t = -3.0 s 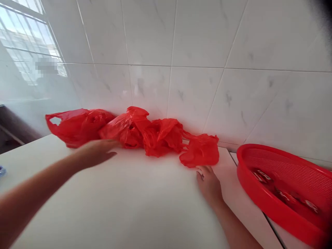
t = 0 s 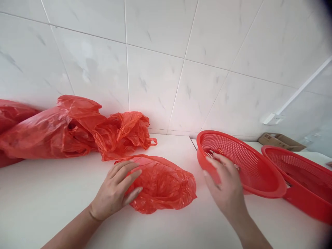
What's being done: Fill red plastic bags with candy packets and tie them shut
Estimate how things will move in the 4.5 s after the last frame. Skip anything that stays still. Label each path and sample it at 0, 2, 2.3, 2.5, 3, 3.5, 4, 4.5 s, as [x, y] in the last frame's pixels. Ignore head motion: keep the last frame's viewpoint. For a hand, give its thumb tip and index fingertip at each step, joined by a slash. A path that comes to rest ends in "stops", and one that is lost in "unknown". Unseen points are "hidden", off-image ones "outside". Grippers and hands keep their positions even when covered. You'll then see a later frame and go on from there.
red plastic bag: [161, 184] [152, 183] [156, 183] [160, 194] [161, 188] stops
handful of red candy packets: hidden hidden hidden hidden [219, 165] [153, 183] stops
left hand: [139, 185]/[142, 173] [121, 168]/[119, 160] [121, 169]/[121, 162] [122, 171]/[123, 164] [124, 174]/[126, 162] [125, 175]/[128, 161] stops

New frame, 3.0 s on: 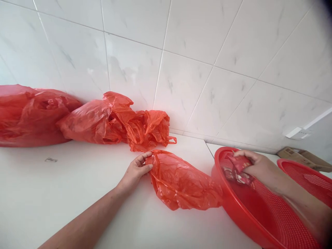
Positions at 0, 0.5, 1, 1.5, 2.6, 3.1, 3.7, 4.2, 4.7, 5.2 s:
red plastic bag: [183, 183] [183, 182] [185, 182] [182, 182] [182, 185] [151, 193] [141, 200] [159, 186] [184, 203] [163, 210]
handful of red candy packets: [241, 170] [175, 177] [175, 177] [175, 177] hidden hidden hidden hidden [166, 187] hidden
few red and white candy packets: [228, 173] [228, 173] [231, 168] [234, 164] hidden hidden hidden hidden hidden hidden
left hand: [154, 164]/[152, 154] [155, 165]/[154, 154] [156, 166]/[155, 155] [155, 166]/[155, 156] [138, 152]/[138, 139] [90, 121]/[86, 117] [117, 141]/[118, 127] [109, 137]/[120, 119] [151, 168]/[163, 166] [159, 187]/[176, 180]
right hand: [243, 172]/[232, 162] [211, 156]/[205, 149] unknown

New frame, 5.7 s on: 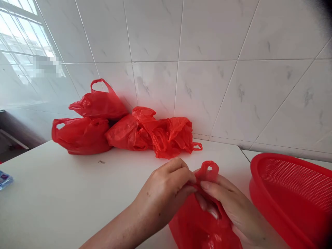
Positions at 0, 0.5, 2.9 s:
red plastic bag: [202, 220] [205, 222] [54, 194]
left hand: [188, 184]/[195, 190] [189, 184]/[188, 190] [135, 158]/[141, 140]
right hand: [199, 177]/[195, 190] [199, 194]/[190, 178] [205, 173]/[202, 174]

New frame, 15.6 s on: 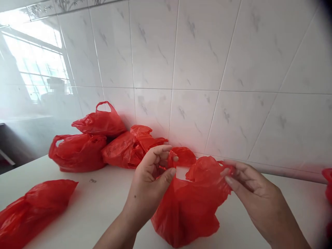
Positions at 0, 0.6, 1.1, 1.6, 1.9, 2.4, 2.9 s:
red plastic bag: [187, 206] [192, 234] [197, 231] [197, 235] [198, 235] [196, 237] [194, 222]
left hand: [173, 169]/[171, 151] [196, 202]/[203, 199] [188, 194]/[190, 203] [181, 194]/[185, 203] [178, 193]/[186, 200] [184, 193]/[188, 200] [162, 212]/[161, 223]
right hand: [226, 176]/[225, 162] [184, 201]/[183, 210] unknown

